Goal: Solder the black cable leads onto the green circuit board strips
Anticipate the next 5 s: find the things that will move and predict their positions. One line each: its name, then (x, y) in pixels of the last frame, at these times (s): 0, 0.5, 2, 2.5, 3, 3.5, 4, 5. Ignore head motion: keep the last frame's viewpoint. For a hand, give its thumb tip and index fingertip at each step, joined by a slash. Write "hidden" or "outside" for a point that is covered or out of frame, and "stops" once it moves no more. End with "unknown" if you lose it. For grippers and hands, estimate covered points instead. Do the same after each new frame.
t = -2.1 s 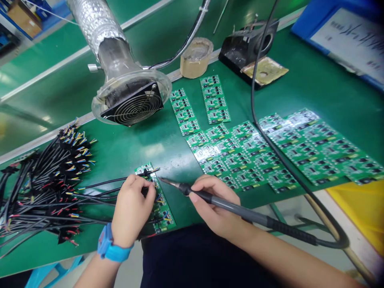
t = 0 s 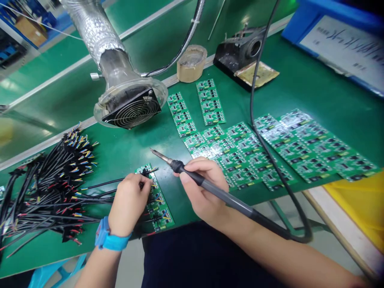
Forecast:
soldering iron: (219, 193) (221, 190) (211, 187) (217, 187) (215, 187) (208, 187) (209, 186) (203, 184)
left hand: (149, 180)/(148, 185) (153, 171)/(152, 167) (147, 172)/(147, 173) (147, 173)/(148, 173) (145, 171)/(147, 173) (144, 169)/(146, 172) (145, 169)/(146, 172) (145, 166)/(145, 171)
right hand: (186, 174)/(189, 172) (186, 171)/(190, 168) (176, 178)/(176, 177) (181, 175)/(182, 174) (180, 176)/(180, 175) (175, 177)/(174, 175) (175, 176)/(176, 174) (172, 175)/(171, 172)

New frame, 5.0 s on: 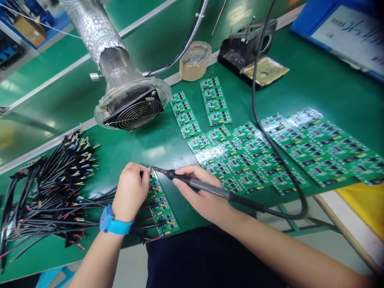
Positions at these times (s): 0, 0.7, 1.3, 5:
soldering iron: (210, 189) (209, 189) (217, 187) (198, 219)
green circuit board strip: (211, 163) (211, 163) (211, 163) (172, 178)
right hand: (177, 179)/(176, 176) (178, 180)/(176, 177) (184, 177)/(183, 174) (189, 210)/(181, 208)

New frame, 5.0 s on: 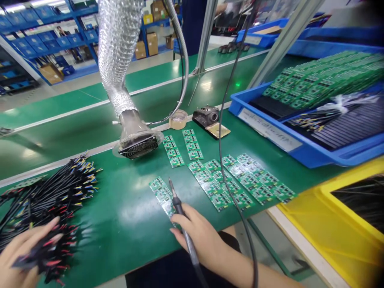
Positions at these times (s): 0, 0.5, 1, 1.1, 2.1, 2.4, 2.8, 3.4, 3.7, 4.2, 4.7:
soldering iron: (186, 234) (219, 233) (220, 274) (219, 274) (222, 273) (209, 277) (228, 269) (222, 272) (212, 275) (226, 269) (222, 271)
black cable with red leads: hidden (77, 245) (102, 241) (104, 241) (107, 239) stops
black cable with red leads: hidden (80, 232) (105, 223) stops
black cable with red leads: hidden (80, 228) (102, 219) stops
black cable with red leads: hidden (78, 224) (98, 217) stops
right hand: (179, 226)/(173, 224) (202, 220)/(194, 215) (214, 270)/(208, 268) (213, 271)/(204, 267) (214, 266)/(205, 261) (204, 271)/(194, 265) (220, 263)/(210, 255) (212, 264)/(204, 259) (204, 268)/(196, 262) (216, 264)/(207, 257) (214, 264)/(205, 259)

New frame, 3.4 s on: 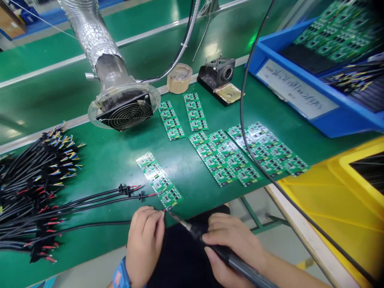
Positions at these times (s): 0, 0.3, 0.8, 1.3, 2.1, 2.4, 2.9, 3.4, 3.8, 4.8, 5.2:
soldering iron: (225, 254) (212, 255) (230, 252) (224, 252) (240, 242) (227, 253) (237, 246) (233, 239) (229, 247) (230, 236) (214, 239)
left hand: (160, 218)/(165, 213) (161, 217)/(165, 216) (162, 217)/(166, 217) (158, 222)/(166, 214) (162, 224)/(168, 214) (162, 223)/(168, 214) (161, 225)/(166, 214) (161, 228)/(166, 214) (160, 227)/(166, 214) (147, 201)/(152, 195) (150, 203)/(153, 199)
right hand: (212, 243)/(204, 242) (203, 246)/(194, 243) (217, 244)/(209, 241) (213, 243)/(205, 242) (221, 231)/(214, 227) (214, 245)/(207, 245) (219, 239)/(212, 236) (200, 224)/(201, 224) (203, 233)/(202, 236) (196, 217)/(197, 216) (185, 219)/(183, 219)

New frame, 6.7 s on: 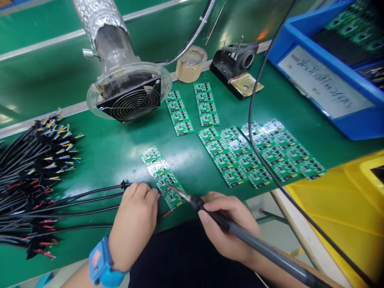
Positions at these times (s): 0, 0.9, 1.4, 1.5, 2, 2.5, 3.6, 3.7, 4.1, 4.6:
soldering iron: (243, 235) (227, 234) (222, 234) (219, 234) (217, 233) (214, 232) (206, 237) (214, 232) (234, 220) (225, 211)
black cable with red leads: (81, 194) (81, 194) (81, 194) (81, 194) (81, 194) (81, 194) (81, 194) (81, 194) (81, 194) (71, 196)
left hand: (157, 197)/(159, 196) (145, 190)/(145, 186) (153, 189)/(155, 193) (153, 189)/(155, 193) (152, 189)/(154, 191) (152, 188)/(154, 191) (151, 186)/(152, 192) (151, 185)/(152, 192) (151, 186)/(153, 191) (131, 181)/(132, 177)
right hand: (201, 209)/(206, 209) (192, 211)/(194, 208) (189, 214)/(191, 213) (189, 214)/(190, 212) (187, 211)/(189, 211) (184, 211)/(186, 209) (179, 215)/(178, 212) (184, 210)/(185, 208) (194, 198)/(197, 197) (187, 190)/(191, 189)

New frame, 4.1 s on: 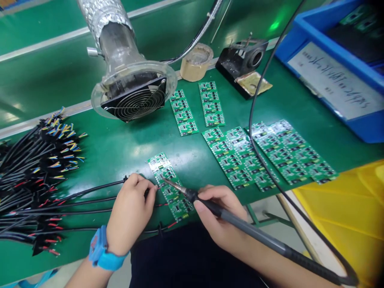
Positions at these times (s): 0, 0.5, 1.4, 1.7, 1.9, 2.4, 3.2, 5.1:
soldering iron: (241, 225) (232, 215) (213, 223) (224, 220) (220, 222) (215, 224) (204, 228) hidden
black cable with red leads: (84, 192) (74, 196) (81, 194) (81, 194) (80, 195) (82, 193) (82, 193) (89, 194)
left hand: (155, 187)/(156, 191) (134, 181)/(135, 177) (147, 173)/(147, 176) (147, 172)/(147, 177) (147, 174)/(148, 176) (148, 176)/(151, 176) (147, 177)/(151, 176) (29, 173)/(34, 166)
right hand: (199, 200)/(202, 200) (191, 191)/(196, 191) (175, 194)/(178, 192) (181, 193)/(186, 191) (180, 194)/(183, 193) (177, 197)/(178, 193) (170, 197)/(170, 195) unknown

